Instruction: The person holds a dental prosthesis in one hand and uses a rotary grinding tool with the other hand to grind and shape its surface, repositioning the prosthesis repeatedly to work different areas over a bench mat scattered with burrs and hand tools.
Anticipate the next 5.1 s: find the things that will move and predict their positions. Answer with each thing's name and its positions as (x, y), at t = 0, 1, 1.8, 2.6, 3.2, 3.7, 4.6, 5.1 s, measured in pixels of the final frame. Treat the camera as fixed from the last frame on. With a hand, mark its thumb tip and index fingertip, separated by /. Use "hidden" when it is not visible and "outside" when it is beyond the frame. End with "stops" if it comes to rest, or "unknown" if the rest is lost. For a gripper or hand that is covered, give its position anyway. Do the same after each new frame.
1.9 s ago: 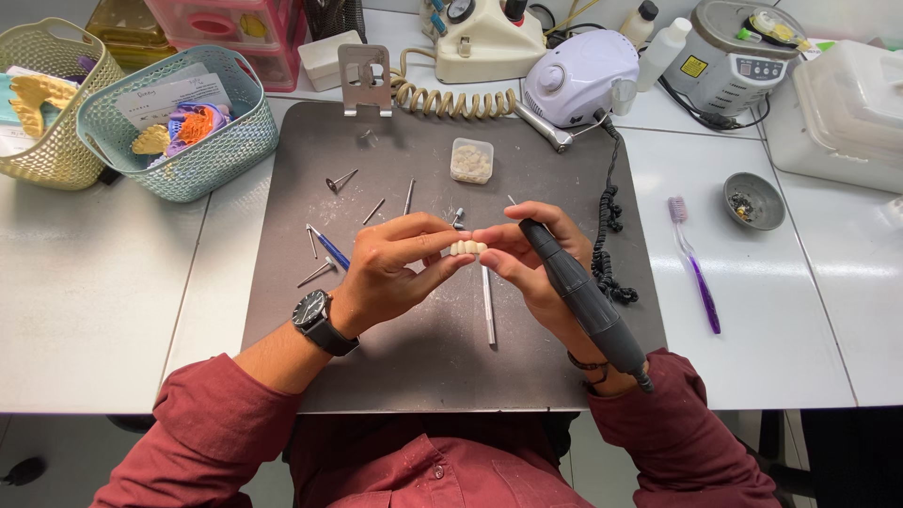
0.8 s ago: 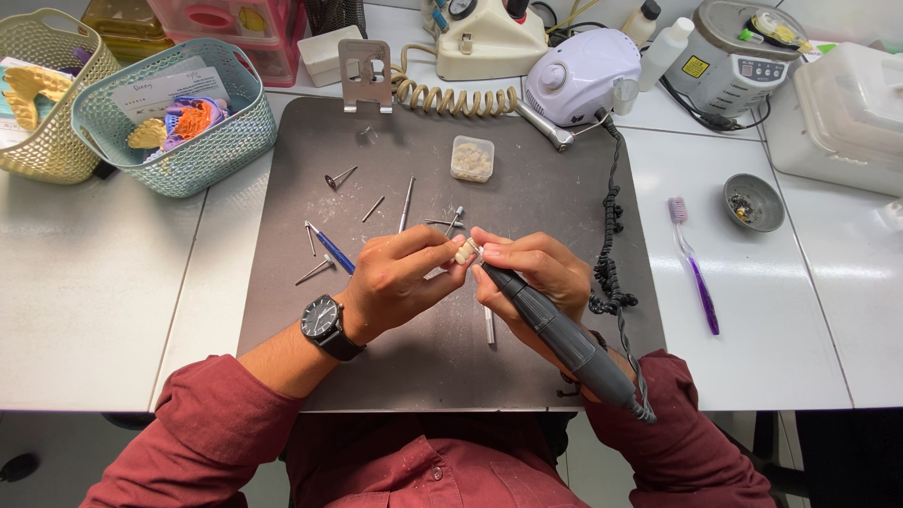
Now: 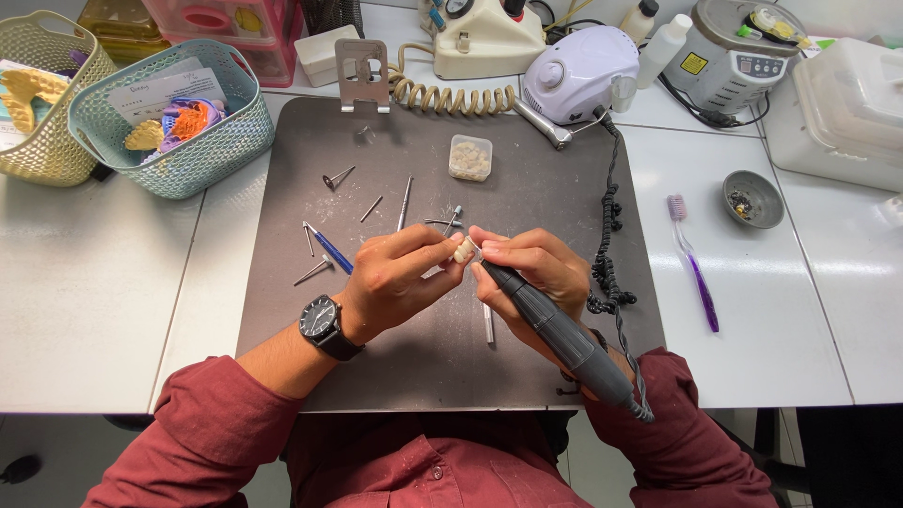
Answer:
black corded rotary grinding handpiece: (560, 334) (547, 342) (546, 351) (580, 323) (564, 326) stops
left hand: (459, 260)/(461, 242) (462, 261)/(461, 245) (459, 261)/(468, 232) stops
right hand: (473, 266)/(485, 249) (468, 270)/(483, 253) (473, 273)/(487, 259) (489, 258)/(502, 241) (478, 263)/(489, 244) (482, 260)/(492, 243) (480, 261)/(491, 242) (478, 267)/(489, 244)

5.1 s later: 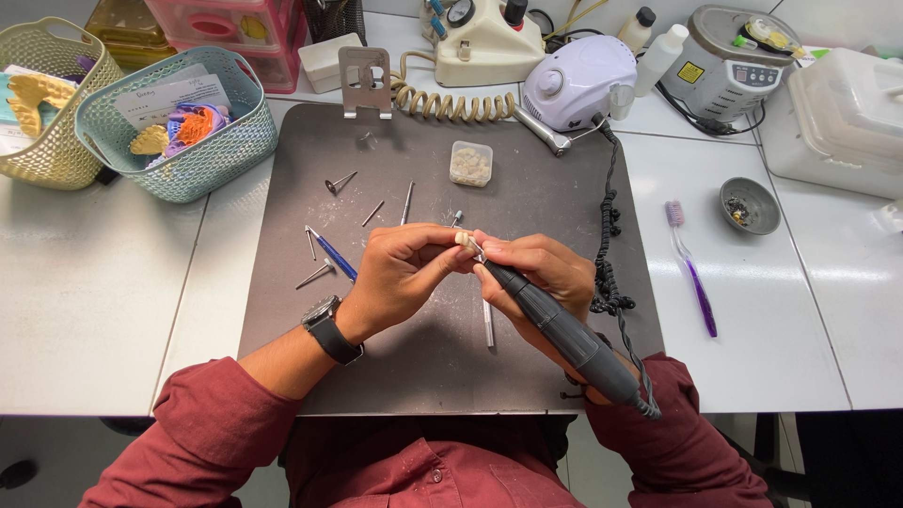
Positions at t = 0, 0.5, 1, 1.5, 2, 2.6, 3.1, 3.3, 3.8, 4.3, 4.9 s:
black corded rotary grinding handpiece: (564, 332) (562, 338) (574, 325) (574, 319) (573, 321) (574, 321) (591, 300) (594, 296) (587, 304) (546, 339) (552, 345)
left hand: (465, 251)/(475, 239) (465, 251)/(478, 234) (463, 250)/(477, 236) (462, 248)/(473, 236) (462, 247)/(475, 234) (468, 253)/(476, 232) (460, 248)/(469, 238) (461, 249)/(466, 239) (463, 251)/(470, 238) (466, 255)/(466, 243) (467, 260)/(460, 250)
right hand: (478, 272)/(489, 249) (479, 269)/(492, 247) (484, 263)/(495, 244) (483, 265)/(491, 242) (483, 266)/(492, 243) (483, 265)/(491, 242) (503, 253)/(507, 234) (505, 251)/(510, 231) (499, 254)/(505, 235) (474, 266)/(487, 248) (476, 271)/(490, 256)

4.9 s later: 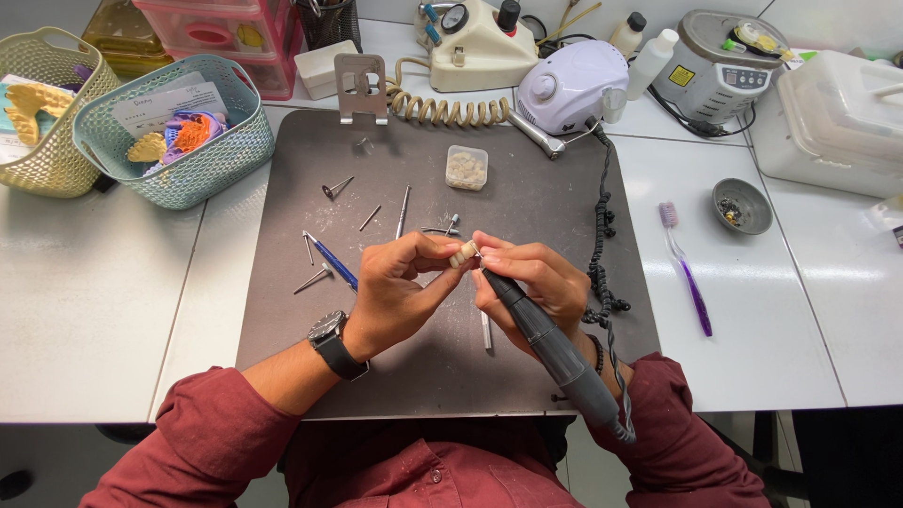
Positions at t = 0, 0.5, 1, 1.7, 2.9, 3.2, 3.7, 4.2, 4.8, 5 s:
ivory dental bridge prosthesis: (463, 254) (461, 254) (469, 249) (467, 257) (461, 249) (459, 244) (458, 235) (462, 233) (463, 257) (471, 254)
black corded rotary grinding handpiece: (549, 346) (538, 351) (587, 319) (556, 346) (559, 345) (553, 345) (547, 338) (566, 319) (587, 290) (597, 284)
left hand: (464, 262)/(457, 253) (464, 263)/(455, 252) (463, 262)/(465, 245) (466, 267)/(456, 259) (460, 262)/(454, 251) (457, 254)/(454, 245) (450, 242)/(461, 226) (455, 255)/(465, 228) (468, 269)/(456, 244) (464, 263)/(465, 240)
right hand: (473, 274)/(487, 258) (468, 274)/(480, 257) (499, 261)/(506, 245) (479, 277)/(504, 262) (485, 273)/(510, 264) (479, 276)/(505, 264) (476, 272)/(501, 259) (483, 263)/(503, 251) (495, 262)/(508, 253) (509, 255)/(523, 243)

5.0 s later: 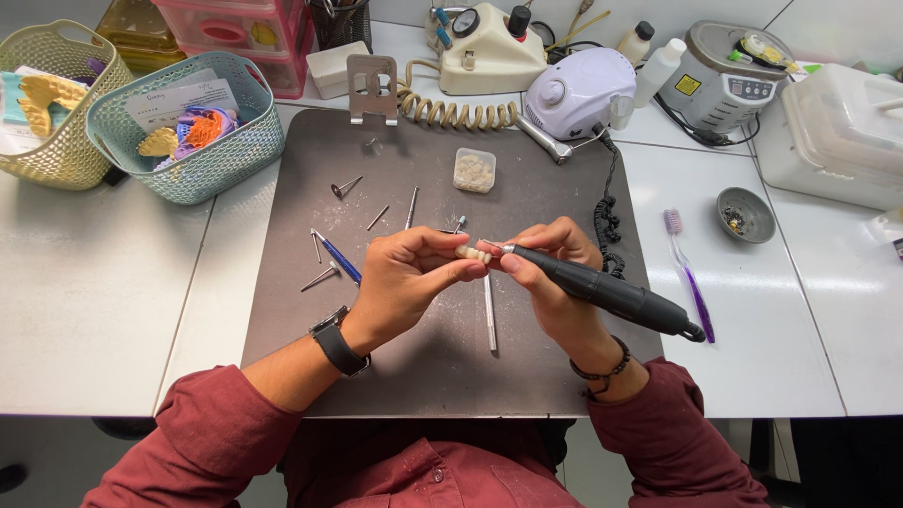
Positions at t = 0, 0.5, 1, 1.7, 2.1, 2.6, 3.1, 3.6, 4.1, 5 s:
left hand: (468, 265)/(468, 242) (466, 259)/(472, 239) (460, 253)/(473, 227) (468, 265)/(471, 224) (471, 270)/(479, 230) (474, 270)/(482, 228) (473, 269)/(481, 229) stops
right hand: (512, 258)/(527, 246) (520, 248)/(534, 237) (511, 254)/(522, 240) (496, 264)/(511, 249) stops

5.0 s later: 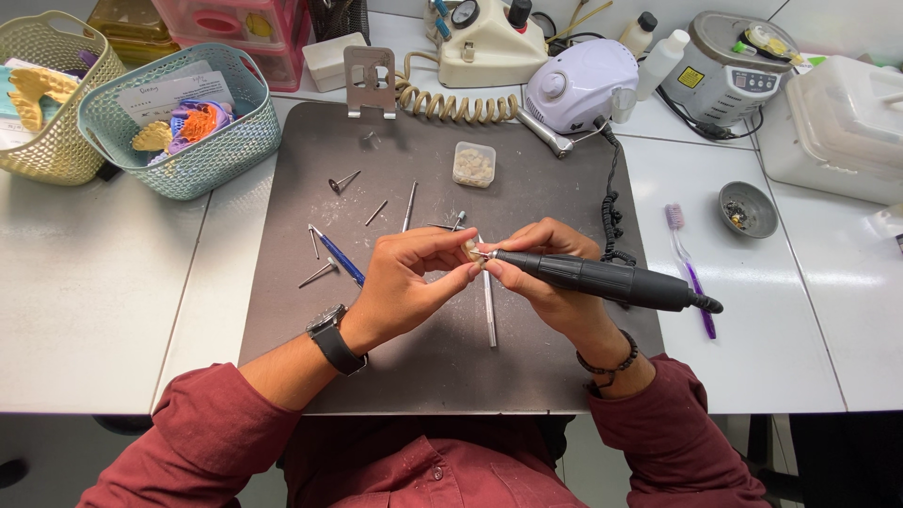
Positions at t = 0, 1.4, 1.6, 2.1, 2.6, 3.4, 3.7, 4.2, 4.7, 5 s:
black corded rotary grinding handpiece: (600, 279) (599, 287) (600, 287) (601, 288) (600, 291) (602, 300) (602, 299) (603, 293) stops

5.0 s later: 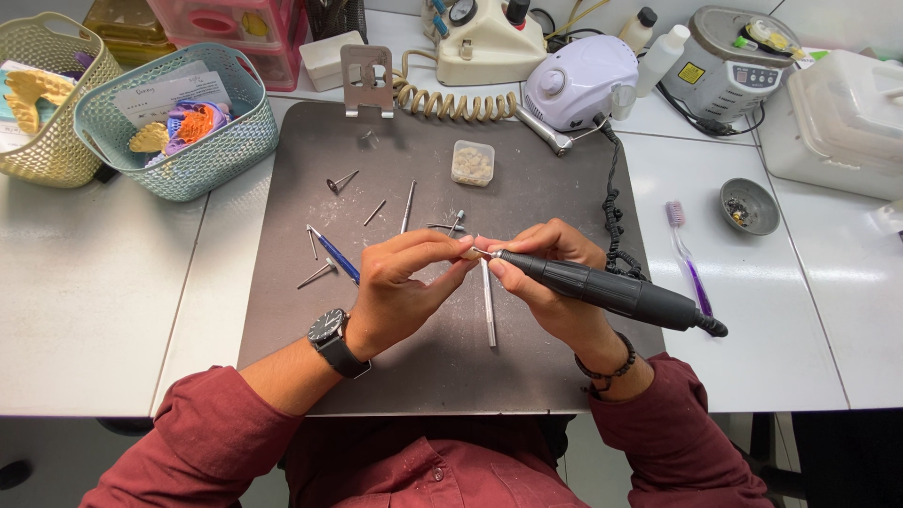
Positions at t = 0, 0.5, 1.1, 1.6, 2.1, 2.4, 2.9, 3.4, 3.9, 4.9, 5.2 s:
ivory dental bridge prosthesis: (471, 253) (471, 253) (470, 253) (469, 245) (476, 244) (474, 248) (474, 247) (473, 248) (474, 247) (480, 266) (478, 302)
black corded rotary grinding handpiece: (602, 288) (604, 285) (608, 283) (603, 286) (611, 291) (611, 292) (608, 287) (608, 288) (605, 291) (620, 315) (635, 355)
left hand: (473, 263)/(475, 241) (473, 263)/(474, 242) (472, 264)/(475, 240) (470, 261)/(495, 235) (464, 251)/(470, 229) (464, 257)/(469, 237) (465, 257)/(465, 241) (465, 257)/(467, 243) (463, 257)/(465, 243) (468, 281)/(472, 263) (467, 313)/(471, 297)
right hand: (499, 262)/(512, 253) (499, 262)/(513, 252) (500, 266)/(513, 258) (510, 253)/(521, 242) (508, 254)/(525, 244) (506, 258)/(518, 247) (502, 259)/(515, 248) (501, 262)/(514, 249) (500, 261)/(514, 247) (513, 284)/(532, 270) (523, 340)/(546, 312)

